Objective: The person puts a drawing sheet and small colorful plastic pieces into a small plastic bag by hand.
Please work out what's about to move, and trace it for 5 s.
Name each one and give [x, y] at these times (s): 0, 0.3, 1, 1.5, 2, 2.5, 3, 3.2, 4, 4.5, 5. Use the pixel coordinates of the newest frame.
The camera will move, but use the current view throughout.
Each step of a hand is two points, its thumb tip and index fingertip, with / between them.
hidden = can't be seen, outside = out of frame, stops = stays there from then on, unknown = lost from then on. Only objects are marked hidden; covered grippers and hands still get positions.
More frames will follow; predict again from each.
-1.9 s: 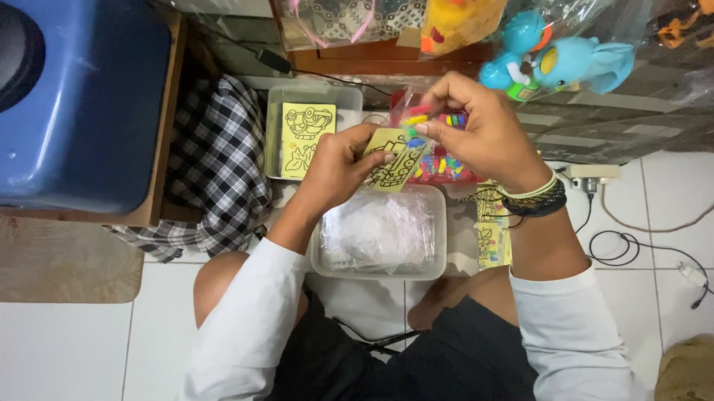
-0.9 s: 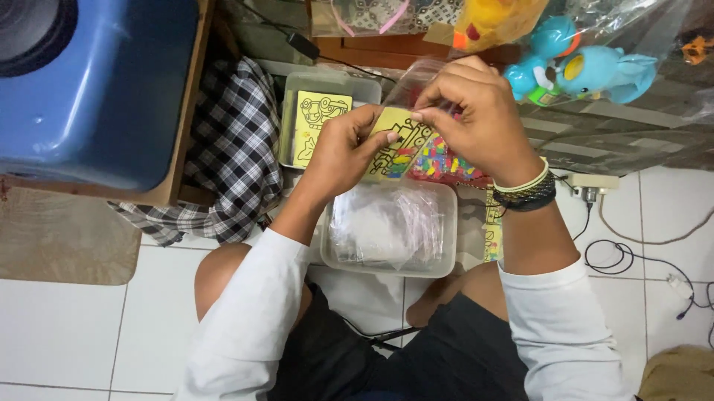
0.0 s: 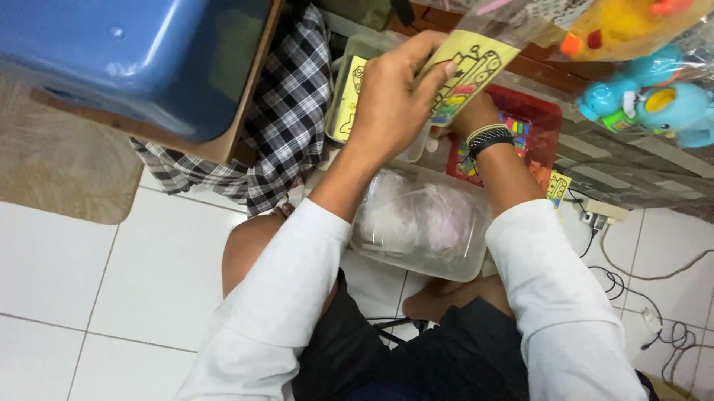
clear bag with yellow vehicle drawing sheet: [469, 69] [465, 66] [483, 82] [507, 134] [513, 147] [518, 135] [523, 133] [525, 129] [504, 122] [519, 122] [499, 114]
small packet of colorful pieces: [451, 102] [446, 100] [476, 115] [498, 154] [502, 171] [515, 165] [520, 158] [525, 152] [510, 142] [526, 145] [510, 137]
thin wooden stick: hidden hidden [598, 61] [604, 104] [581, 105] [558, 106] hidden hidden hidden hidden hidden
left hand: [447, 70]/[454, 45] [442, 65]/[451, 42] [465, 81]/[475, 62] [495, 133]/[504, 122] [497, 145]/[508, 134] [500, 130]/[509, 111] [505, 117]/[512, 114] [506, 111]/[516, 109] [510, 91]/[518, 74] [510, 96]/[527, 13] [488, 100]/[505, 72]
right hand: [446, 107]/[453, 90] [452, 105]/[462, 94] [628, 75]/[632, 74] [639, 91]/[653, 102] [560, 125]/[571, 123] [567, 122]/[569, 96] [567, 113]/[566, 109] [565, 112]/[572, 109] [538, 95]/[531, 101] [571, 78]/[542, 95] [543, 107]/[597, 50]

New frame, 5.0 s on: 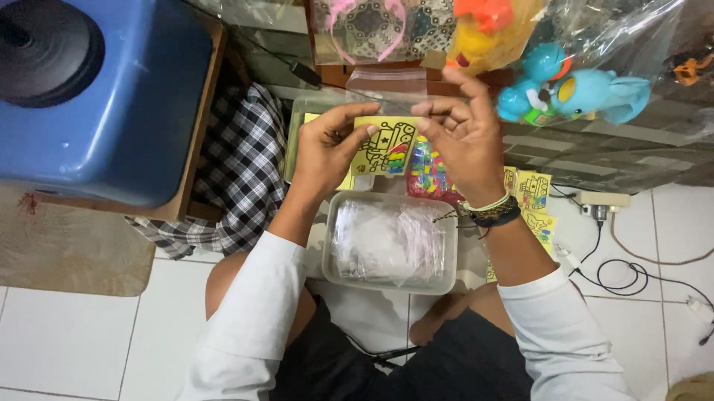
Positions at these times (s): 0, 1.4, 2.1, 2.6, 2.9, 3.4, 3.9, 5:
clear bag with yellow vehicle drawing sheet: [384, 140] [448, 162] [544, 215] [502, 244] [510, 215] [521, 178] [529, 188] [529, 188]
small packet of colorful pieces: [397, 157] [484, 175] [568, 223] [514, 249] [523, 223] [529, 211] [537, 196] [537, 196]
left hand: [373, 132]/[377, 108] [399, 163]/[399, 155] [355, 229]/[363, 209] [359, 221]/[362, 204] [356, 224]/[367, 202] [355, 231]/[368, 207] [364, 221]/[366, 215] [362, 210]/[368, 201]
right hand: [419, 127]/[442, 75] [467, 155]/[470, 146] [564, 213]/[561, 203] [504, 237]/[507, 232] [525, 215]/[527, 212] [502, 176]/[508, 179] [532, 164]/[533, 159] [458, 182]/[452, 182]

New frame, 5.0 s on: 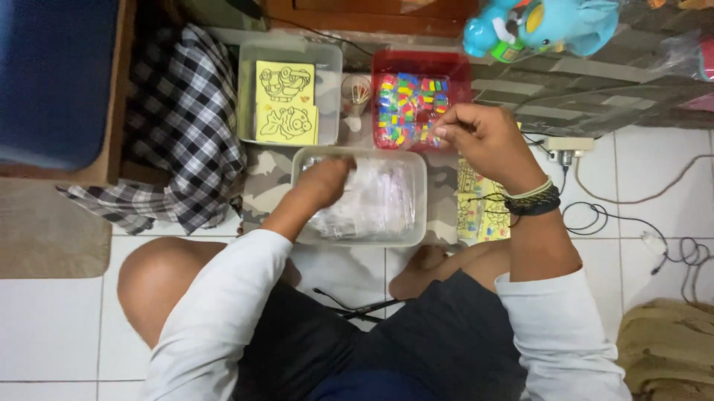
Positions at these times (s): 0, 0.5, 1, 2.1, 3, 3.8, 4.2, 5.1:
small clear plastic bag: [357, 178] [389, 114] [376, 111] [234, 59] [366, 105] [371, 120] stops
yellow fish drawing sheet: [286, 124] [286, 124] [286, 124] [312, 130] [446, 7] [417, 53] [417, 61] [359, 138]
left hand: [344, 169]/[350, 160] [385, 151]/[391, 140] [356, 124]/[359, 109] [236, 74]/[224, 57] [378, 117]/[378, 105] [373, 119]/[383, 104] [373, 120]/[386, 109] [378, 109]/[383, 99]
right hand: [441, 133]/[435, 133] [425, 83]/[424, 59] [397, 105]/[398, 97] [329, 102]/[332, 102] [450, 60]/outside [466, 42]/[467, 5] [460, 49]/[467, 16] [390, 124]/[390, 104]

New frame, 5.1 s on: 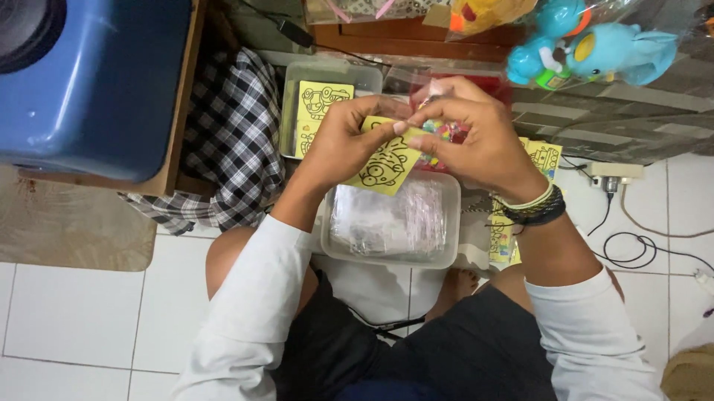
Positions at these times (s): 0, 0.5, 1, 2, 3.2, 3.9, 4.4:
small clear plastic bag: [397, 139] [412, 115] [389, 97] [403, 92] [416, 116] [426, 127] [423, 123]
yellow fish drawing sheet: [386, 156] [399, 131] [383, 115] [395, 114] [409, 128] [419, 139] [415, 137]
small packet of colorful pieces: hidden hidden [465, 147] [504, 87] [457, 88] [452, 103] [448, 120]
left hand: [402, 128]/[408, 119] [384, 137]/[392, 123] [368, 120]/[372, 107] [383, 122]/[387, 111] [391, 136]/[393, 124] [401, 145]/[405, 134] [403, 142]/[405, 130]
right hand: [414, 142]/[415, 124] [446, 110]/[447, 103] [474, 157]/[461, 134] [502, 97]/[509, 83] [463, 92]/[464, 81] [462, 102]/[457, 73] [456, 106]/[449, 80]

